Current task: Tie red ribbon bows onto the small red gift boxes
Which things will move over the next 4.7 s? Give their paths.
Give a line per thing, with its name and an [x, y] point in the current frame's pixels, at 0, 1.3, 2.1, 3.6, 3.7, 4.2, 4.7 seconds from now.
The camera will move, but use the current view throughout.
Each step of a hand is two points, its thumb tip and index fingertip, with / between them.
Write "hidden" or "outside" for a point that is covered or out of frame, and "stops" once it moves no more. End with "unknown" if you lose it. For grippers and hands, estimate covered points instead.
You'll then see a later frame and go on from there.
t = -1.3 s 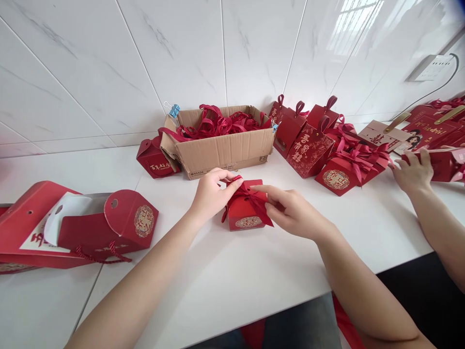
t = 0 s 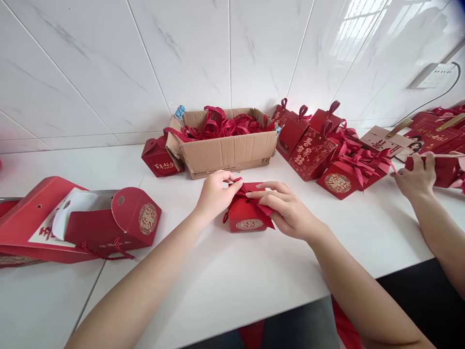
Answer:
left hand: [243, 180]/[239, 188] [244, 178]/[233, 167] [247, 203]/[242, 204] [245, 203]/[237, 209] stops
right hand: [270, 206]/[259, 213] [268, 198]/[261, 202] [267, 190]/[259, 186] [269, 199]/[269, 196] [268, 205]/[271, 196] [268, 211]/[275, 212] [272, 207]/[280, 213]

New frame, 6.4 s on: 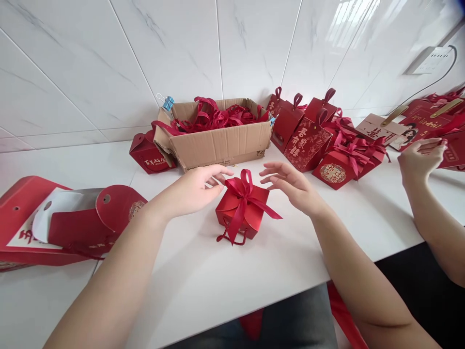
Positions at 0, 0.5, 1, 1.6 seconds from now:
left hand: [227, 185]/[235, 175] [237, 187]/[238, 185] [232, 186]/[233, 180] [229, 185]/[232, 174]
right hand: [272, 179]/[264, 167] [253, 179]/[252, 180] [268, 176]/[267, 175] [245, 194]/[249, 202]

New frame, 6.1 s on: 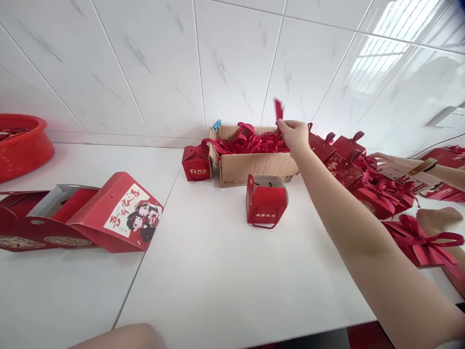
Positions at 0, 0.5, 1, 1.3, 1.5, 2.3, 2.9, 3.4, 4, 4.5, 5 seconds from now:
red satin ribbon: [279, 114] [366, 114] [317, 215] [313, 208] [314, 213] [326, 215] [317, 209] [312, 210] [303, 201] [302, 205] [303, 207]
right hand: [278, 120]/[276, 126] [374, 102]/[372, 117] [316, 173]/[328, 179] [309, 181]/[320, 191] [298, 188]/[305, 198] [296, 198]/[313, 207] [288, 196]/[306, 197] [284, 195]/[299, 199] [279, 174]/[287, 185] [273, 178]/[282, 185] [268, 178]/[280, 186]

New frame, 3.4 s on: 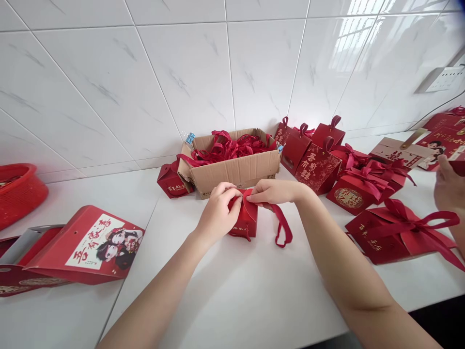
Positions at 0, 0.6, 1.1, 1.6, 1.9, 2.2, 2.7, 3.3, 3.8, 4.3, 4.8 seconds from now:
red satin ribbon: [280, 215] [265, 208] [269, 211] [270, 213] [270, 214] [269, 213] [215, 188] [183, 168] [191, 179] [198, 232] [220, 206]
left hand: [240, 199]/[244, 201] [228, 193]/[223, 181] [222, 193]/[220, 185] [228, 193]/[224, 184] [228, 186]/[228, 192] [227, 188]/[221, 195] [184, 169]/[186, 176] [116, 161]/[119, 160] [145, 161]/[156, 162] [217, 203]/[219, 189] [236, 212]/[230, 201]
right hand: [251, 203]/[266, 205] [237, 184]/[249, 193] [236, 187]/[247, 193] [231, 188]/[246, 194] [231, 188]/[243, 196] [230, 195]/[240, 196] [240, 207]/[239, 200] [231, 195]/[236, 192] [257, 207]/[252, 199] [256, 202]/[255, 201] [259, 198]/[253, 202]

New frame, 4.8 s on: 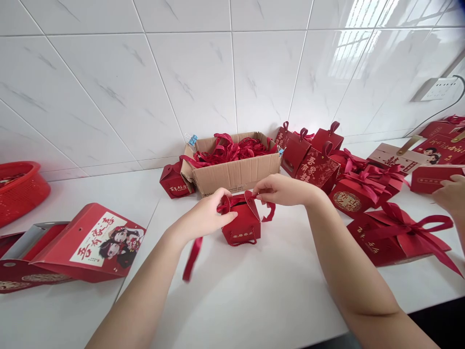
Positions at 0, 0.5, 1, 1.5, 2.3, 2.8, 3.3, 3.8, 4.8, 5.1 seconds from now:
small red gift box with cord handle: [240, 220] [246, 221] [247, 222] [250, 226] [246, 228] [246, 226] [246, 221] [241, 225] [236, 231] [234, 228]
red satin ribbon: [222, 207] [233, 205] [233, 208] [234, 214] [234, 211] [230, 196] [239, 189] [249, 197] [233, 213] [242, 213]
left hand: [238, 212]/[232, 202] [244, 213]/[240, 200] [241, 220]/[237, 209] [245, 229]/[250, 214] [231, 207]/[219, 199] [207, 185]/[208, 166] [226, 200]/[225, 206] [233, 228]/[224, 240] [234, 205]/[235, 202] [225, 185]/[224, 190]
right hand: [260, 199]/[254, 203] [254, 210]/[260, 214] [256, 212]/[259, 212] [242, 206]/[257, 214] [231, 204]/[219, 203] [234, 187]/[224, 195] [241, 169]/[231, 186] [239, 168]/[246, 191] [224, 205]/[234, 221] [231, 191]/[239, 213]

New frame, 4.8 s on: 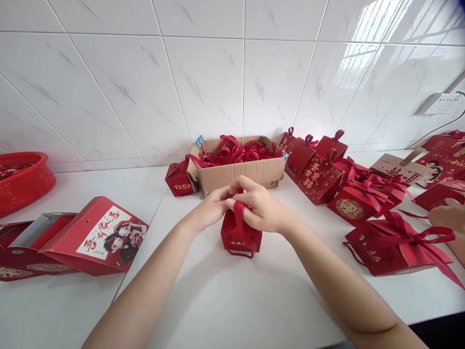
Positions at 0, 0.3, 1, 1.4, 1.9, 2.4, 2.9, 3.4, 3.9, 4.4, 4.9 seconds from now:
small red gift box with cord handle: [241, 231] [241, 228] [247, 226] [245, 228] [245, 228] [246, 228] stops
red satin ribbon: [239, 213] [249, 213] [244, 202] [235, 195] [234, 198] [241, 204] [245, 212] [245, 211] [249, 211] stops
left hand: [240, 205]/[241, 203] [232, 185]/[231, 190] [217, 176]/[207, 188] [217, 174]/[217, 181] [210, 181]/[206, 182] [223, 187]/[214, 194] [224, 195]/[210, 200] [231, 194]/[216, 200] [241, 203]/[229, 210] [234, 198]/[220, 206] [229, 196]/[216, 203]
right hand: [231, 204]/[240, 220] [240, 191]/[247, 213] [255, 168]/[259, 195] [235, 197]/[237, 208] [240, 197]/[236, 203] [246, 205]/[243, 206] [254, 189]/[264, 203] [261, 233]/[246, 205] [261, 228]/[249, 207] [256, 194]/[269, 204] [259, 197]/[275, 203]

